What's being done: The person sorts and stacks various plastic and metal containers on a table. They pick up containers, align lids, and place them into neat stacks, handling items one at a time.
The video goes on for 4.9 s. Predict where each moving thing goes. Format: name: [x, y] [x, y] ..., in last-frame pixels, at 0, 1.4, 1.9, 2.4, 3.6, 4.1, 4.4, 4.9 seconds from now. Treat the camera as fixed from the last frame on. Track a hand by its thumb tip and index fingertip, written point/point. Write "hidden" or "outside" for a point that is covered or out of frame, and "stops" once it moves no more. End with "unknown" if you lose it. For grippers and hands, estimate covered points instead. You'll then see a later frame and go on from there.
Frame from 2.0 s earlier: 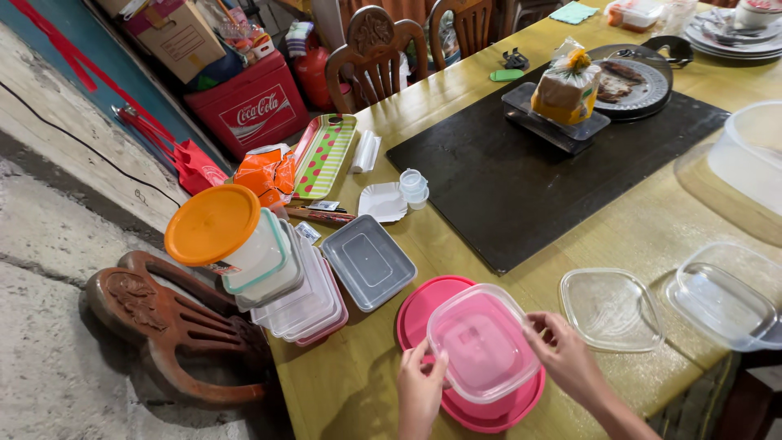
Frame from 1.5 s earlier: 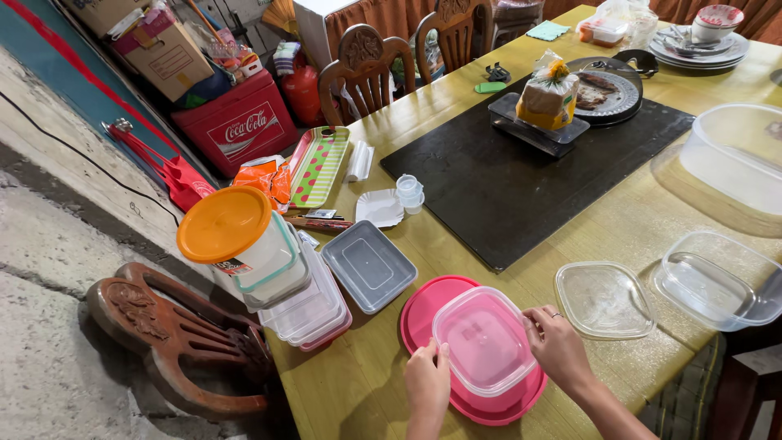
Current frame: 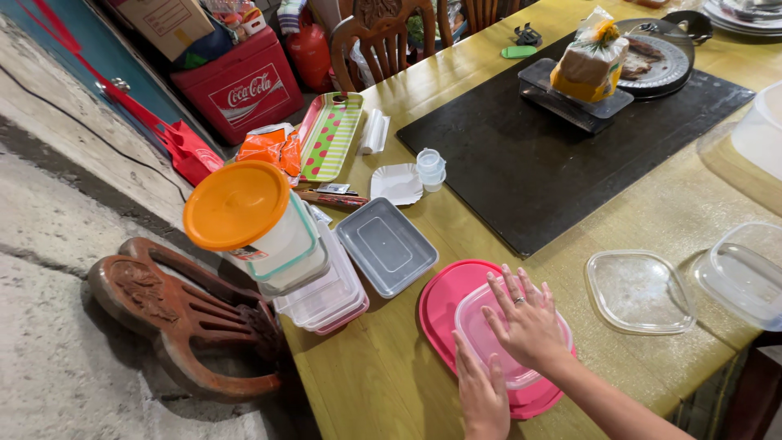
clear square container with lid: [511, 334] [508, 318] [466, 270] [426, 254] [378, 236] stops
clear square plastic container: [749, 274] [749, 274] [749, 274] [749, 274] [749, 274] [749, 274] [749, 274] [623, 246]
left hand: [494, 353]/[453, 331] [485, 290]/[450, 297] [450, 302]/[451, 326] [428, 290]/[416, 297] [418, 274]/[408, 280] [558, 311]/[556, 312] [595, 299]/[582, 297] [584, 238]/[563, 243]
right hand: [486, 311]/[490, 272] [548, 256]/[555, 297] [527, 270]/[521, 283] [471, 270]/[471, 275] [551, 307]/[540, 314] [677, 311]/[691, 298] [738, 303]/[760, 277] [661, 293]/[642, 282]

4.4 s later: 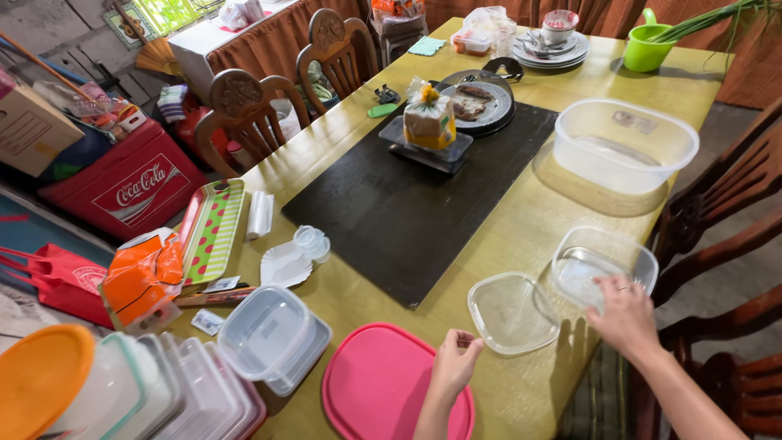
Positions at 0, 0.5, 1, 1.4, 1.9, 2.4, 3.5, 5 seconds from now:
clear square plastic container: [604, 271] [495, 278] [404, 346] [399, 384] [400, 401] stops
clear square plastic lid: [513, 313] [513, 313] [513, 313] [513, 316] [458, 321] [395, 402] stops
left hand: [479, 341]/[472, 340] [452, 287]/[443, 292] [371, 371]/[363, 364] [365, 411]/[352, 404] [360, 387]/[363, 378] [353, 395]/[344, 385] [357, 363]/[360, 374] [385, 381]/[369, 358]
right hand: [591, 308]/[599, 281] [527, 321]/[509, 315] [517, 293]/[526, 263] [543, 319]/[555, 300] [498, 334]/[496, 323] [432, 420]/[429, 414] [374, 380]/[377, 340] [399, 384]/[388, 344]

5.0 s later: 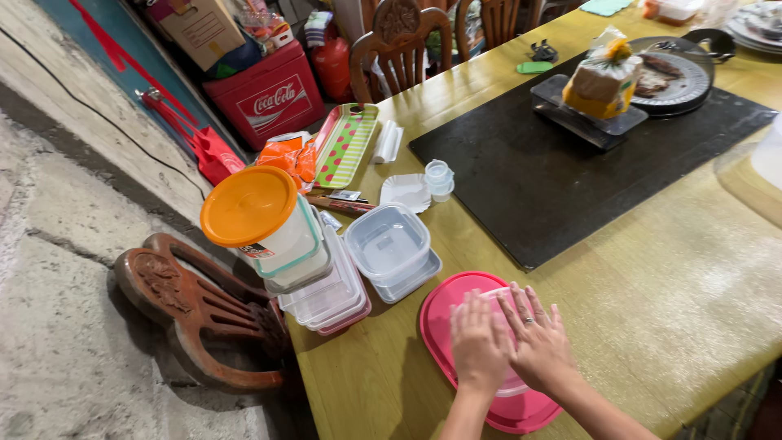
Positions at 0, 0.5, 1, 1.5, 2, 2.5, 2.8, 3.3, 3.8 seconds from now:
clear square plastic container: [507, 345] [505, 348] [502, 347] [504, 331] [410, 231] [387, 228] [384, 225] [372, 221] [372, 221]
clear square plastic lid: [507, 339] [505, 341] [502, 341] [504, 326] [409, 225] [386, 221] [383, 218] [371, 215] [371, 215]
left hand: [495, 320]/[480, 296] [513, 361]/[472, 323] [481, 346]/[445, 324] [462, 337]/[457, 340] [392, 318]/[390, 312] [388, 330]/[388, 323] [393, 330]/[395, 322] [450, 322]/[451, 317] [560, 292]/[558, 290]
right hand: [503, 330]/[500, 291] [501, 328]/[503, 296] [493, 323]/[501, 288] [548, 318]/[551, 331] [454, 217]/[456, 232] [420, 198]/[426, 211] [425, 197]/[427, 211] [491, 263]/[486, 274] [678, 268]/[665, 277]

